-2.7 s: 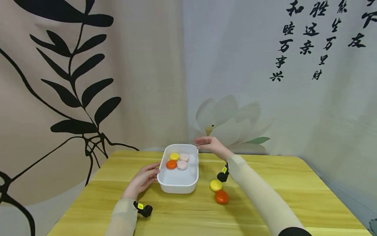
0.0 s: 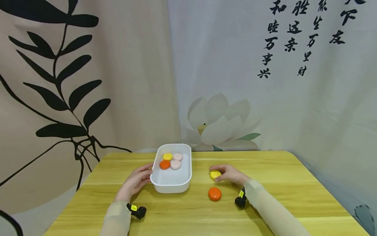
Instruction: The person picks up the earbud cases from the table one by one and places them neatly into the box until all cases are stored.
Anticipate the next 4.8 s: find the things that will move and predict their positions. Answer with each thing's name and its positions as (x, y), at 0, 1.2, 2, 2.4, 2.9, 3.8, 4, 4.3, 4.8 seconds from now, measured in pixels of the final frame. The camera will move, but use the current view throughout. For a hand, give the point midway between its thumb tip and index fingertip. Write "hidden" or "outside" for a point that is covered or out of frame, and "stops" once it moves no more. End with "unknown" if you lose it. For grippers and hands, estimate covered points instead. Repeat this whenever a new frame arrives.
yellow earbud case: (215, 175) (215, 175) (216, 175) (217, 173) (216, 167) (209, 155) (207, 153) (204, 151) (201, 148)
right hand: (209, 174) (211, 175) (210, 175) (211, 172) (211, 165) (204, 155) (202, 153) (199, 151) (196, 148)

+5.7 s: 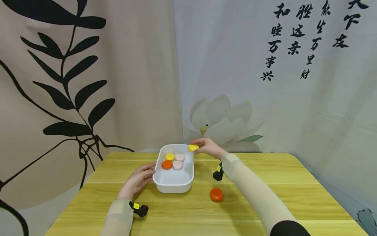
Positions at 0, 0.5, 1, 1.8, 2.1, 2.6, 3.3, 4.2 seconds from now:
yellow earbud case: (193, 148) (189, 148) (183, 149) (177, 149) (176, 150) (173, 151) (171, 154) (167, 157)
right hand: (188, 148) (184, 148) (178, 148) (172, 149) (170, 150) (168, 151) (166, 154) (162, 157)

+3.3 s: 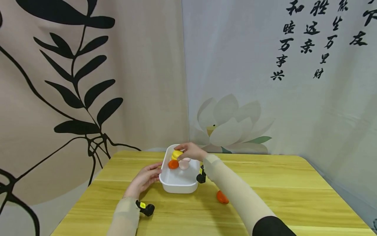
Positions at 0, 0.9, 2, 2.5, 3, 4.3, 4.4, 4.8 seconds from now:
yellow earbud case: (177, 154) (174, 157) (171, 168) (172, 173) stops
right hand: (172, 154) (168, 157) (167, 162) (167, 161) (170, 149) (217, 177) (218, 181) (218, 192)

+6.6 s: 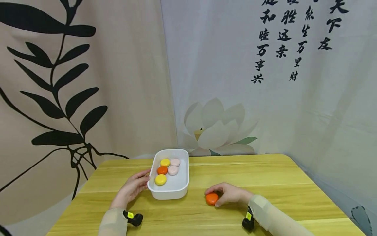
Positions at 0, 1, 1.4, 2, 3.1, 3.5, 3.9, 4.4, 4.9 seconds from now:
orange earbud case: (212, 199) (209, 184) (210, 177) (207, 168) (191, 162) (189, 162) (188, 160) (185, 160) (181, 161)
right hand: (207, 199) (204, 185) (205, 178) (201, 169) (186, 163) (184, 163) (183, 161) (179, 161) (175, 162)

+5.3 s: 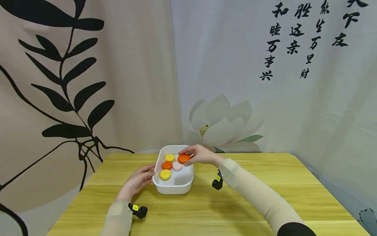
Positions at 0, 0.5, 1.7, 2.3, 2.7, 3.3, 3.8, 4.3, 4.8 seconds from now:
orange earbud case: (184, 159) (181, 160) (178, 158) (174, 156) (172, 155) (171, 154) (171, 155) (172, 158) (172, 162)
right hand: (178, 160) (176, 161) (172, 160) (168, 157) (166, 156) (165, 156) (165, 156) (167, 160) (167, 163)

